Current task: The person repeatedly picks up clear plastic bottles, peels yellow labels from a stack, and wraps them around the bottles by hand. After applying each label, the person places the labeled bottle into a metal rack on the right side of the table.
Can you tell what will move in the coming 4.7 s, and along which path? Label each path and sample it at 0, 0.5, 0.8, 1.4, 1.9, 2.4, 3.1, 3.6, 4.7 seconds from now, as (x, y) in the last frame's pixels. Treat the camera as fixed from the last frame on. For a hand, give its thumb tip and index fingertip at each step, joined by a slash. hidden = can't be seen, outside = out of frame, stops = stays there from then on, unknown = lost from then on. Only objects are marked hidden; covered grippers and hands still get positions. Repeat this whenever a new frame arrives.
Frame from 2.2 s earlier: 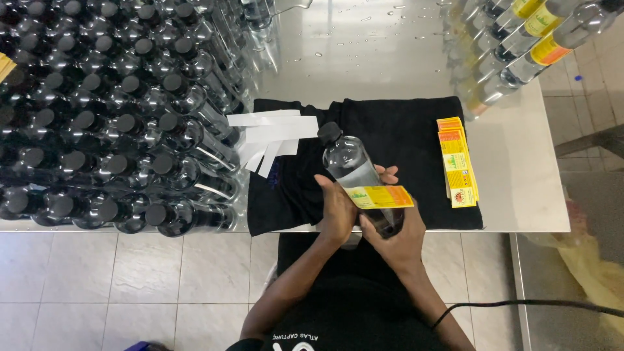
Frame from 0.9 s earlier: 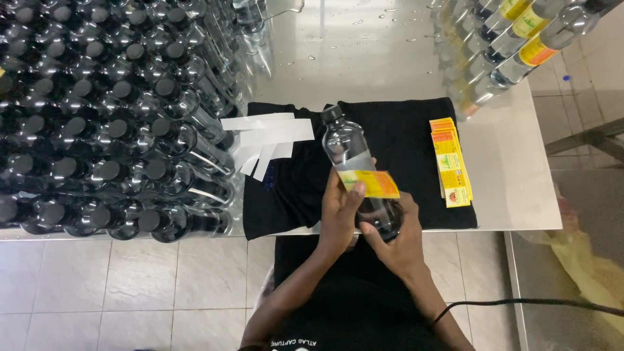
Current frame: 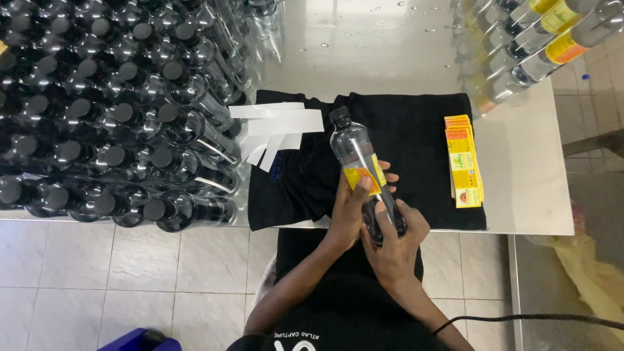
clear plastic bottle with black cap: (366, 175) (365, 179) (366, 184) (364, 185) (367, 185) (435, 185) (586, 81) (592, 71) (580, 70)
yellow bottle label: (365, 176) (363, 180) (366, 184) (365, 187) (367, 185) (425, 201) (573, 89) (577, 79) (571, 76)
left hand: (369, 180)/(372, 152) (362, 179)/(373, 156) (348, 178)/(382, 171) (357, 178)/(373, 161) (391, 195)/(378, 167) (449, 219)/(422, 161) (424, 239)/(417, 184) (422, 249)/(419, 198) outside
right hand: (365, 227)/(384, 206) (369, 228)/(376, 211) (370, 228)/(380, 216) (374, 228)/(362, 226) (372, 227)/(380, 224) (405, 214)/(431, 188) (538, 102)/(567, 92) (539, 91)/(575, 79) (439, 216)/(457, 189)

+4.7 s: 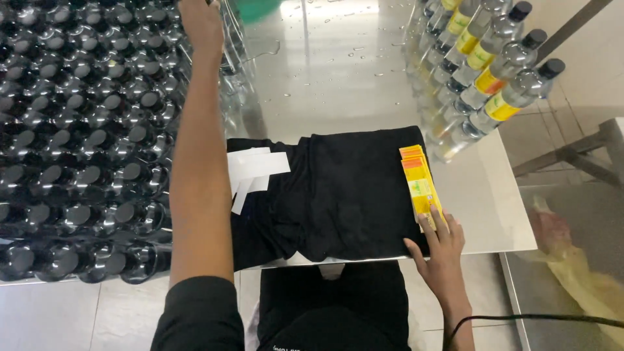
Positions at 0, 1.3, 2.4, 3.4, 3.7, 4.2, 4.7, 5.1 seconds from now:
yellow bottle label: (420, 191) (419, 190) (384, 204) (377, 240) (375, 240) (357, 234) (352, 226) (366, 237)
narrow white paper strip: hidden hidden hidden hidden (397, 232) (344, 272) hidden hidden
left hand: outside (360, 150)/(355, 146) (349, 198)/(344, 174) (370, 234)/(375, 227) (357, 229)/(361, 222) (348, 225)/(343, 194) (329, 261)/(346, 234) (346, 259)/(358, 235)
right hand: (408, 243)/(419, 216) (422, 229)/(423, 212) (403, 221)/(420, 216) (382, 234)/(382, 223) (402, 233)/(395, 230) (393, 241)/(392, 223) (387, 240)/(386, 235) (358, 251)/(357, 245)

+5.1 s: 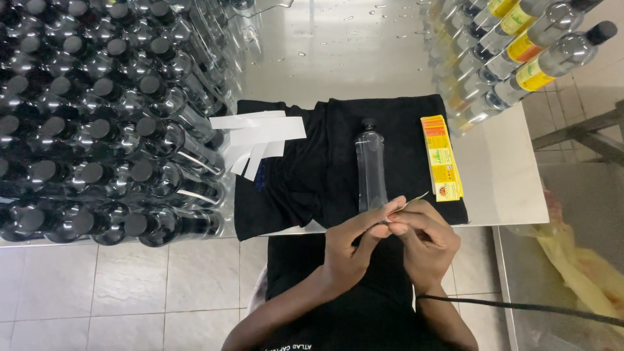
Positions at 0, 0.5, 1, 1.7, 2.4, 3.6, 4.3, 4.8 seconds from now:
yellow bottle label: (405, 207) (411, 170) (379, 174) (380, 197) (382, 173) (379, 163) stops
white label backing paper: hidden (297, 139) (283, 119) stops
left hand: (385, 228)/(396, 204) (250, 128)/(250, 121) (329, 165)/(349, 159) (348, 191)/(344, 178) (359, 171)/(354, 170) (356, 161)/(349, 168) stops
right hand: (391, 221)/(389, 215) (473, 191)/(466, 182) (400, 218)/(391, 213) (463, 251)/(409, 201) (410, 170)/(408, 172) (402, 158)/(401, 161) (402, 155)/(402, 160) (396, 157)/(398, 165)

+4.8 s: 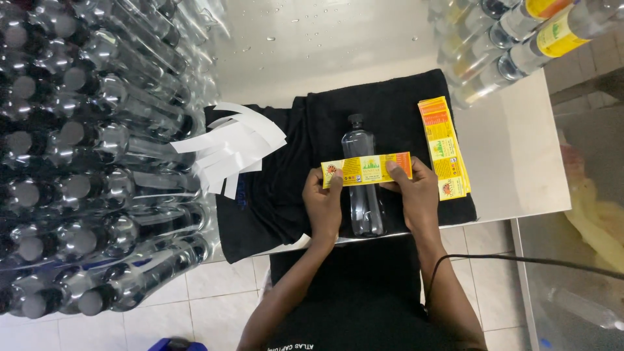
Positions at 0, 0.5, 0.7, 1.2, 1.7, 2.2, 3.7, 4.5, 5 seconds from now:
clear plastic bottle with black cap: (362, 175) (373, 166) (380, 152) (370, 155) (380, 158) (340, 217) (337, 205) stops
yellow bottle label: (367, 170) (376, 174) (382, 169) (369, 172) (381, 194) (354, 236) (341, 210) (353, 221) (347, 224)
left hand: (342, 172)/(336, 180) (348, 172)/(339, 173) (352, 167)/(342, 157) (339, 173)/(330, 160) (356, 237)/(344, 194) (289, 226)/(328, 183) (313, 210)/(318, 169) (333, 220)/(324, 172) (339, 218)/(320, 174)
right hand: (387, 162)/(391, 169) (407, 165)/(406, 164) (415, 161)/(411, 151) (351, 207)/(378, 161) (349, 206)/(377, 182) (346, 237)/(373, 216) (362, 247)/(352, 224) (359, 241)/(377, 211) (361, 232)/(371, 231)

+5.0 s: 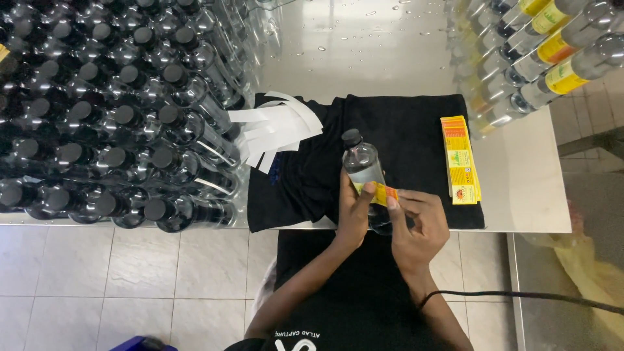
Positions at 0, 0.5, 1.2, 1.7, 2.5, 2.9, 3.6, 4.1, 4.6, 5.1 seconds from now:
clear plastic bottle with black cap: (368, 181) (370, 183) (367, 184) (368, 182) (370, 186) (370, 184) (370, 188) (383, 181) (531, 162) (585, 104)
yellow bottle label: (375, 192) (376, 187) (369, 194) (370, 189) (372, 193) (372, 193) (372, 196) (383, 190) (516, 167) (573, 110)
left hand: (372, 183)/(355, 153) (364, 179)/(356, 148) (358, 184)/(354, 147) (364, 188)/(358, 152) (373, 201)/(363, 161) (373, 193)/(372, 163) (382, 192)/(366, 158) (401, 215)/(373, 151) (429, 246)/(425, 167) (385, 210)/(387, 175)
right hand: (389, 196)/(397, 199) (408, 202)/(421, 166) (378, 209)/(367, 209) (380, 210)/(375, 214) (381, 219)/(388, 210) (377, 228)/(390, 206) (382, 227)/(395, 205) (373, 229)/(391, 203) (476, 182)/(505, 176) (534, 123)/(561, 113)

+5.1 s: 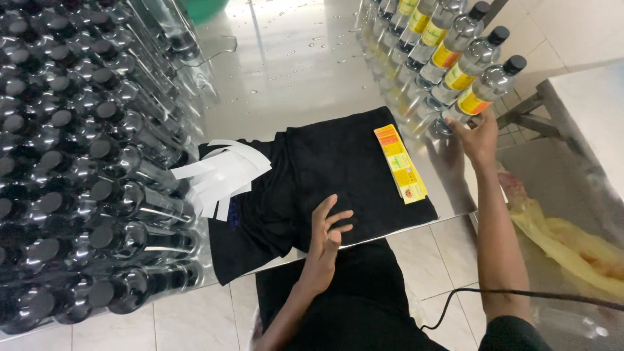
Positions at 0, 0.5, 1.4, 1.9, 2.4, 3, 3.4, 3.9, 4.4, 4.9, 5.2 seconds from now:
clear plastic bottle with black cap: hidden hidden (171, 5) (201, 21) (338, 204) (326, 191) stops
yellow bottle label: hidden (398, 168) (388, 158) (428, 172) (422, 180) (371, 191) (355, 192) (359, 216) (312, 193) (357, 211) (350, 208)
narrow white paper strip: hidden hidden hidden hidden hidden hidden hidden hidden (360, 215) (368, 248) hidden
left hand: (339, 231)/(334, 197) (267, 210)/(272, 190) outside outside (325, 138)/(327, 131) (337, 166)/(338, 151) (337, 191)/(337, 181) (351, 207)/(351, 195) (291, 189)/(280, 168) (343, 209)/(335, 183) (349, 250)/(349, 217)
right hand: (448, 120)/(465, 107) (402, 192)/(407, 168) (401, 190)/(398, 174) (439, 182)/(443, 173) (439, 194)/(448, 189) (396, 204)/(400, 199) (359, 200)/(364, 181) (356, 210)/(357, 197) (372, 230)/(366, 224) (367, 211)/(367, 202) (379, 211)/(381, 205)

